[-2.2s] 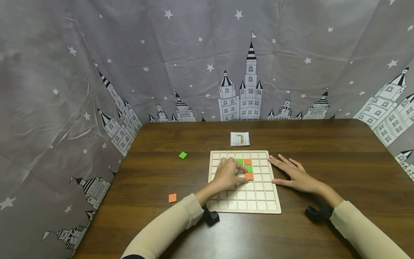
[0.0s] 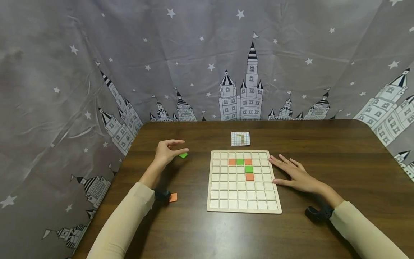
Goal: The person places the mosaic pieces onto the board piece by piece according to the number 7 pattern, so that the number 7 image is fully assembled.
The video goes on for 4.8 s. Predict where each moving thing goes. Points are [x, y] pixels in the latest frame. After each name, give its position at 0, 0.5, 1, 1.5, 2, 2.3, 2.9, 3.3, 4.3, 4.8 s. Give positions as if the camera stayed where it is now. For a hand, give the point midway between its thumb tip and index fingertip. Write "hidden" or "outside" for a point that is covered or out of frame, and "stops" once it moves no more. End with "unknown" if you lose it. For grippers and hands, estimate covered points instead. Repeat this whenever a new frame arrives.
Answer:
green square tile: [184, 155] [184, 155] [184, 155] [183, 155] [182, 152] [182, 149] [203, 151] [226, 160] [252, 181] [253, 180]
left hand: [178, 145] [174, 152] [176, 155] [175, 156] [173, 153] [174, 150] [194, 151] [217, 160] [244, 181] [245, 180]

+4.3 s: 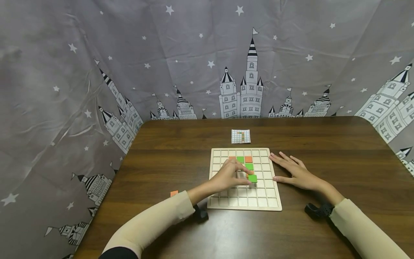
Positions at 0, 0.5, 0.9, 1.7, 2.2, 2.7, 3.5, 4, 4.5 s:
left hand: [244, 179] [245, 178] [243, 180] [243, 183] [242, 180] [226, 178] [175, 187] [166, 193] [165, 195]

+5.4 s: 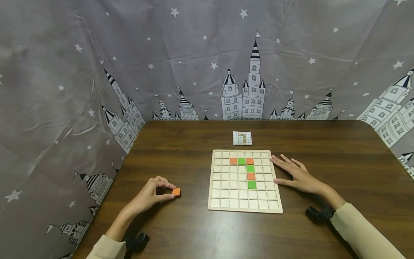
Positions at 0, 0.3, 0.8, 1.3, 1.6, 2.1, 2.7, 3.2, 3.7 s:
orange square tile: [176, 191] [182, 186] [202, 184] [225, 185] [242, 188] [253, 191] stops
left hand: [168, 192] [174, 187] [193, 185] [217, 186] [232, 188] [244, 191] stops

